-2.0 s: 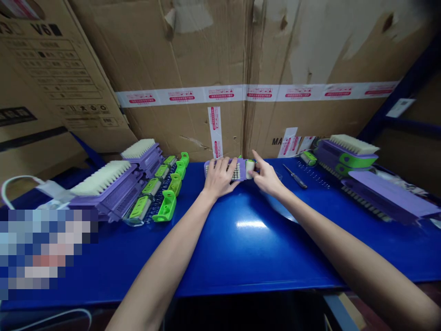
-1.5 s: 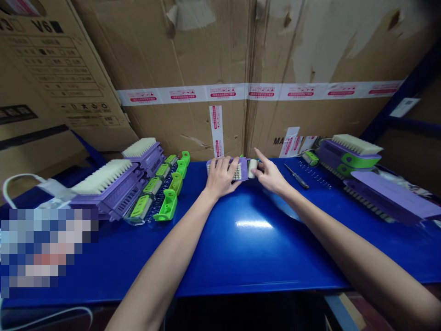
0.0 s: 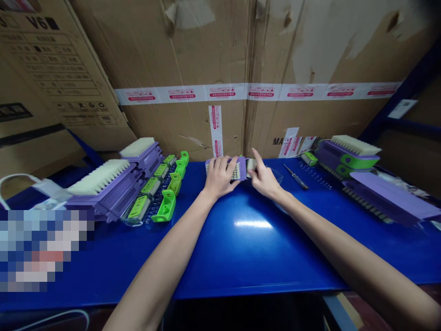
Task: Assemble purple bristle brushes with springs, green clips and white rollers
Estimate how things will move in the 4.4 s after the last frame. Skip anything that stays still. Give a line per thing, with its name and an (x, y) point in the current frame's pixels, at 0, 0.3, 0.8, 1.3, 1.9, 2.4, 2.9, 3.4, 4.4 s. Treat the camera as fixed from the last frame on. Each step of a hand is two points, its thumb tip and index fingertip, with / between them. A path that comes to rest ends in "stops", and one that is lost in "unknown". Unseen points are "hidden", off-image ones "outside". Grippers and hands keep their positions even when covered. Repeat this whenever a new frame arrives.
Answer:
purple bristle brush with green end: (227, 169) (228, 168) (227, 168) (227, 165) (227, 167) (217, 163) (216, 162) (228, 168) (228, 170)
white roller in green holder: (251, 167) (250, 166) (250, 166) (248, 169) (248, 170) (235, 158) (233, 157) (248, 170) (248, 173)
clear plastic end cover: (276, 176) (276, 176) (276, 176) (276, 176) (276, 176) (276, 176) (267, 173) (255, 170) (249, 172)
left hand: (241, 178)/(236, 157) (242, 177)/(235, 156) (237, 177)/(236, 157) (232, 173)/(237, 161) (235, 174)/(237, 161) (224, 171)/(222, 153) (223, 170)/(218, 151) (233, 176)/(236, 160) (234, 179)/(239, 163)
right hand: (250, 172)/(252, 149) (250, 170)/(251, 150) (250, 164)/(251, 153) (252, 160)/(243, 165) (251, 158)/(244, 166) (267, 149)/(258, 155) (267, 181)/(270, 161) (251, 167)/(262, 143) (248, 170)/(258, 150)

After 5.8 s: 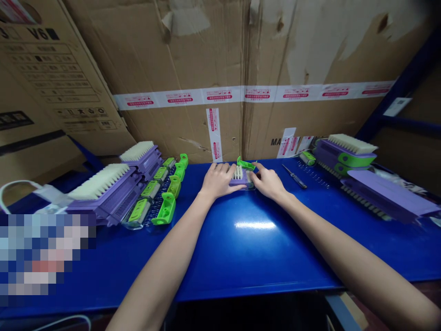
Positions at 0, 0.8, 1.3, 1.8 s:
purple bristle brush: (387, 195) (387, 195) (346, 205) (314, 214)
right hand: (251, 173)/(251, 163) (344, 172)/(352, 159) unknown

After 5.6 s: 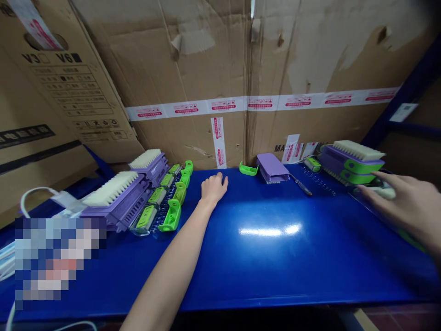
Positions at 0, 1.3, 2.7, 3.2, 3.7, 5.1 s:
purple bristle brush with green end: (400, 210) (413, 219) stops
purple bristle brush: (272, 168) (242, 175) (243, 175) (239, 181) (237, 190) (232, 179)
green end clip: (249, 169) (249, 169) (249, 169) (249, 169) (249, 169) (271, 179)
left hand: (226, 178)/(221, 180) (225, 170)/(218, 162) (238, 185)/(229, 165) (210, 161)/(215, 167) (227, 181)/(228, 162) (238, 183)/(237, 171)
right hand: (352, 183)/(360, 172) (248, 189)/(243, 173) (259, 183)/(253, 166) (258, 188)/(250, 168) (252, 178)/(248, 170) (269, 167)/(275, 163)

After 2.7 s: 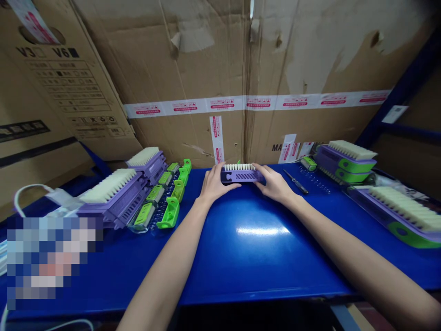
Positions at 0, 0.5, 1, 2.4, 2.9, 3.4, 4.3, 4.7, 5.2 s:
purple bristle brush: (241, 174) (237, 180) (235, 188) (230, 178) (230, 178) (232, 178) (231, 178) (228, 176) (227, 176)
green end clip: (245, 166) (245, 166) (245, 166) (268, 177) (265, 179) (249, 182) (248, 184) (245, 174) (244, 175)
left hand: (236, 183)/(227, 163) (208, 160)/(213, 166) (225, 179)/(226, 161) (236, 182)/(235, 169) (238, 185)/(234, 171) (239, 186)/(237, 172) (241, 187)/(241, 169) (235, 185)/(239, 166) (234, 185)/(237, 166)
right hand: (256, 182)/(251, 164) (255, 186)/(248, 166) (249, 176)/(246, 169) (267, 166)/(272, 162) (259, 185)/(261, 163) (243, 191)/(249, 163) (243, 187)/(239, 163) (245, 185)/(246, 159) (244, 176)/(250, 158)

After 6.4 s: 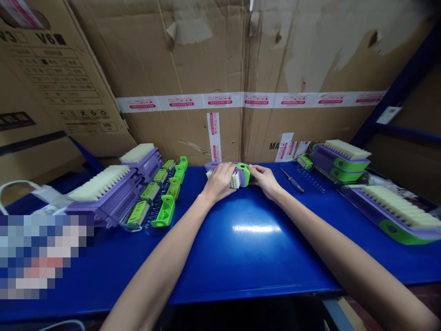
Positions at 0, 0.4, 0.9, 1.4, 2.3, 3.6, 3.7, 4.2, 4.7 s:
green end clip: (243, 174) (243, 174) (243, 176) (249, 182) (241, 181) (237, 176) (239, 176) hidden hidden
left hand: (233, 184)/(238, 164) (233, 184)/(242, 166) (233, 184)/(241, 165) (241, 184)/(233, 162) (236, 181)/(228, 166) (229, 177)/(216, 158) (230, 177)/(217, 158) (212, 167)/(215, 158) (233, 180)/(229, 167)
right hand: (248, 164)/(244, 169) (246, 164)/(243, 170) (244, 163)/(242, 170) (248, 163)/(245, 164) (248, 175)/(245, 165) (249, 179)/(240, 165) (250, 178)/(242, 163) (252, 173)/(245, 162) (243, 176)/(244, 161)

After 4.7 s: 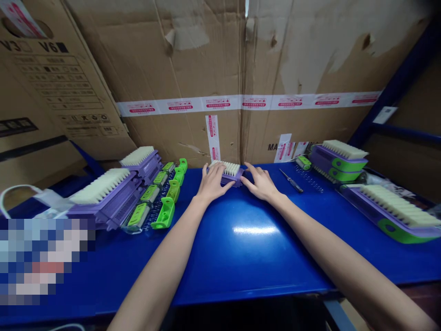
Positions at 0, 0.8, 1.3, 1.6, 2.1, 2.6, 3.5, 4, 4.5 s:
white roller in green holder: (303, 163) (300, 159) (302, 161) (300, 161) (292, 157) (271, 165) stops
right hand: (242, 177)/(243, 163) (298, 159)/(300, 158) (303, 163)/(306, 163) (302, 164)/(306, 162) (296, 159)/(298, 159) (273, 167)/(275, 167) (271, 166)/(273, 163) (271, 168)/(271, 164) (274, 168)/(271, 160)

